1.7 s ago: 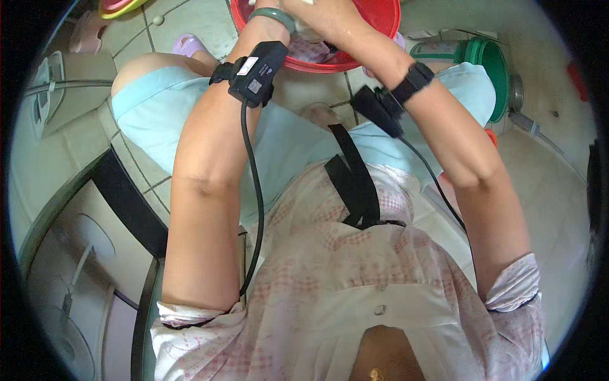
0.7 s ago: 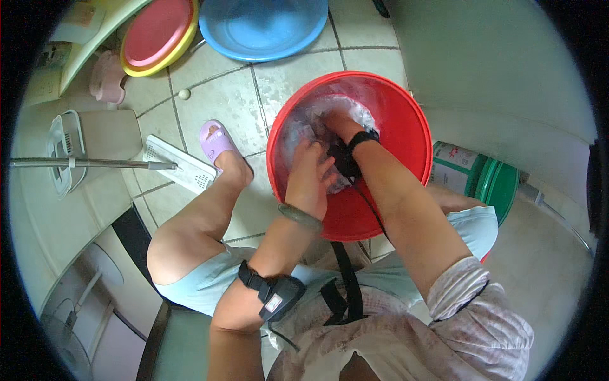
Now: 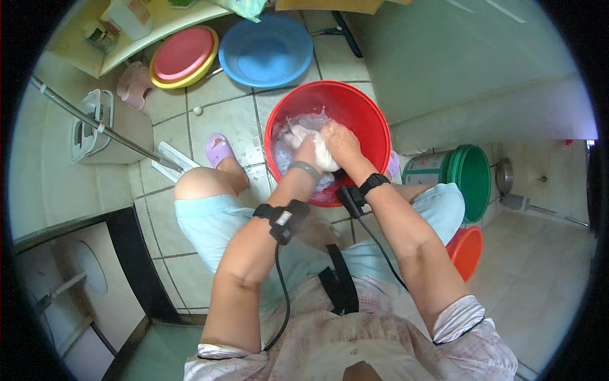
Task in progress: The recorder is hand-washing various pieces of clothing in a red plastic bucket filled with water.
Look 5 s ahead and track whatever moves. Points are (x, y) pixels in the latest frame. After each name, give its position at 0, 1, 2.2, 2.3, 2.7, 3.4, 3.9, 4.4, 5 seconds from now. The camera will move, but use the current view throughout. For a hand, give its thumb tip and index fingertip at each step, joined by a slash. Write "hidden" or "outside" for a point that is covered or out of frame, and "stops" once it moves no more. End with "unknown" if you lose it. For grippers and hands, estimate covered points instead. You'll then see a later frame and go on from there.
small white garment: (314, 146) (298, 134) (319, 144) (318, 136) (319, 122) (338, 136) (319, 140) (351, 132) (337, 141)
left hand: (308, 130)/(322, 130) (297, 135)/(301, 138) (320, 127)/(327, 127) (322, 127)/(324, 124) (328, 126)/(329, 119) (331, 118)/(341, 120) (319, 121)/(332, 123) (346, 134)/(338, 114) (310, 102)/(323, 104)
right hand: (323, 131)/(326, 135) (303, 141)/(303, 137) (334, 133)/(338, 137) (340, 136)/(344, 139) (340, 137)/(352, 112) (356, 114)/(356, 109) (321, 127)/(327, 133) (356, 103)/(341, 120) (363, 145)/(358, 133)

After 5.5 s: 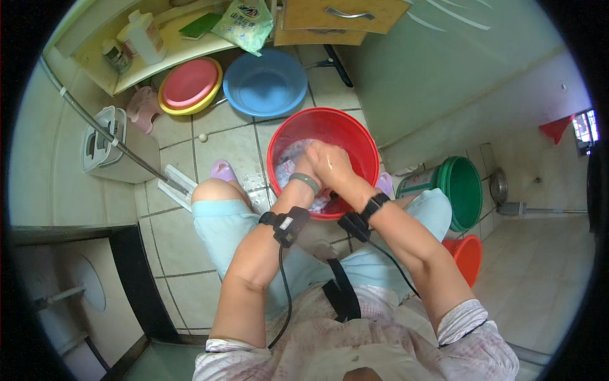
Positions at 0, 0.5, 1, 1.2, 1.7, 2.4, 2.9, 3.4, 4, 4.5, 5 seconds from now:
small white garment: (312, 160) (341, 151) (329, 137) (305, 132) (330, 157) (319, 155) (311, 148) (323, 164) (313, 151) (330, 160) (359, 155)
left hand: (317, 144)/(329, 146) (342, 154)/(337, 158) (311, 107)/(327, 111) (305, 115)/(323, 121) (319, 129)/(328, 135) (281, 116)/(294, 122) (298, 140)/(302, 150) (313, 142)/(325, 146) (310, 141)/(322, 144) (352, 176)/(349, 164) (345, 174)/(346, 161)
right hand: (310, 152)/(315, 153) (334, 126)/(335, 134) (343, 138)/(340, 125) (316, 142)/(319, 142) (327, 131)/(331, 137) (312, 169)/(310, 163) (315, 152)/(314, 143) (323, 147)/(327, 150) (314, 152)/(315, 155) (338, 152)/(331, 155) (367, 145)/(357, 137)

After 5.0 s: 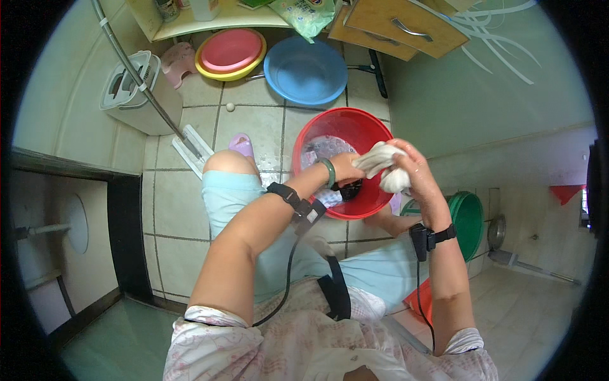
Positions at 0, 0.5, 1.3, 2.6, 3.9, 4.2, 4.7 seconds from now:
small white garment: (383, 164) (345, 164) (350, 160) (344, 160) (371, 148) (368, 151) (337, 173)
left hand: (364, 178)/(367, 166) (343, 130)/(351, 141) (356, 128)/(365, 145) (342, 133)/(358, 146) (369, 170)/(365, 154) (363, 141)/(364, 141) (338, 146)/(348, 152)
right hand: (394, 156)/(386, 146) (348, 154)/(345, 153) (358, 155)/(361, 140) (342, 150)/(342, 151) (381, 129)/(376, 127) (397, 131)/(392, 128) (342, 154)/(345, 155)

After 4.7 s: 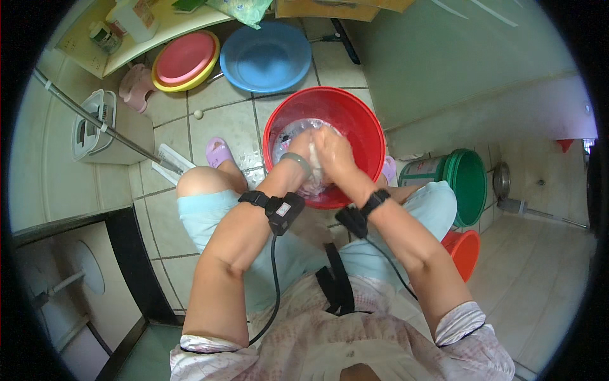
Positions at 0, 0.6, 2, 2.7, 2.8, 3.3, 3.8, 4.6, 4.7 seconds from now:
small white garment: (315, 160) (318, 126) (306, 147) (292, 150) (296, 157) (303, 157) (313, 161) (312, 151) (311, 151)
left hand: (311, 129)/(323, 133) (302, 104)/(300, 107) (296, 134)/(313, 136) (294, 129)/(310, 135) (297, 127)/(312, 133) (301, 132)/(311, 138) (297, 130)/(302, 140) (277, 118)/(276, 119) (282, 119)/(281, 120)
right hand: (314, 140)/(318, 140) (325, 125)/(329, 117) (304, 146)/(308, 147) (293, 152)/(295, 146) (300, 141)/(302, 139) (311, 138)/(316, 138) (313, 150)/(311, 143) (305, 144)/(309, 141) (307, 144)/(311, 140)

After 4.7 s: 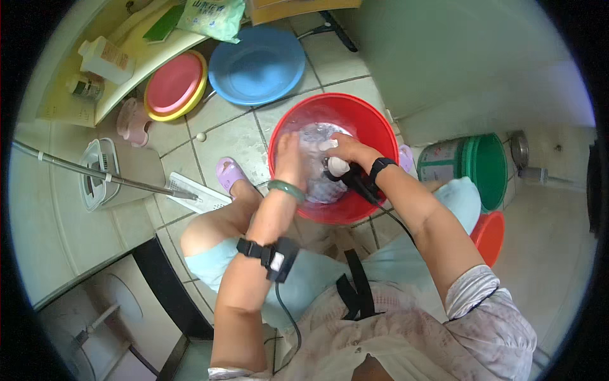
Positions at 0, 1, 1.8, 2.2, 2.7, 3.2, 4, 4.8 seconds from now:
small white garment: (332, 156) (325, 171) (334, 156) (317, 144) (326, 150) (334, 173) (315, 152) (324, 173)
left hand: (296, 132)/(295, 130) (318, 142)/(335, 148) (312, 136)/(323, 139) (309, 144)/(303, 146) (312, 139)/(322, 145) (323, 149)/(335, 147) (316, 152)/(308, 154) (312, 147)/(323, 146)
right hand: (327, 151)/(331, 143) (324, 169)/(316, 158) (338, 131)/(340, 136) (333, 144)/(338, 138) (325, 150)/(321, 143) (325, 148)/(331, 150) (321, 152)/(325, 142) (321, 155)/(324, 153)

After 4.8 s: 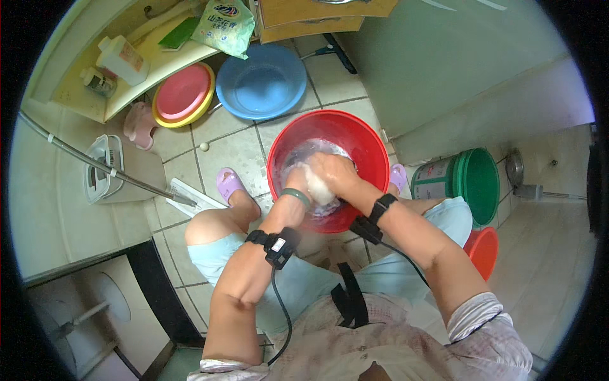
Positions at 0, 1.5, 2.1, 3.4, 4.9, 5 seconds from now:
small white garment: (318, 187) (324, 188) (313, 161) (336, 157) (334, 136) (337, 149)
left hand: (307, 163)/(318, 163) (315, 159)/(326, 163) (322, 166)/(314, 166) (325, 169)/(316, 162) (350, 147)/(351, 128) (346, 145)/(347, 136)
right hand: (315, 168)/(318, 167) (320, 170)/(321, 170) (328, 170)/(326, 156) (354, 133)/(349, 143) (354, 127)/(330, 137) (353, 128)/(330, 138)

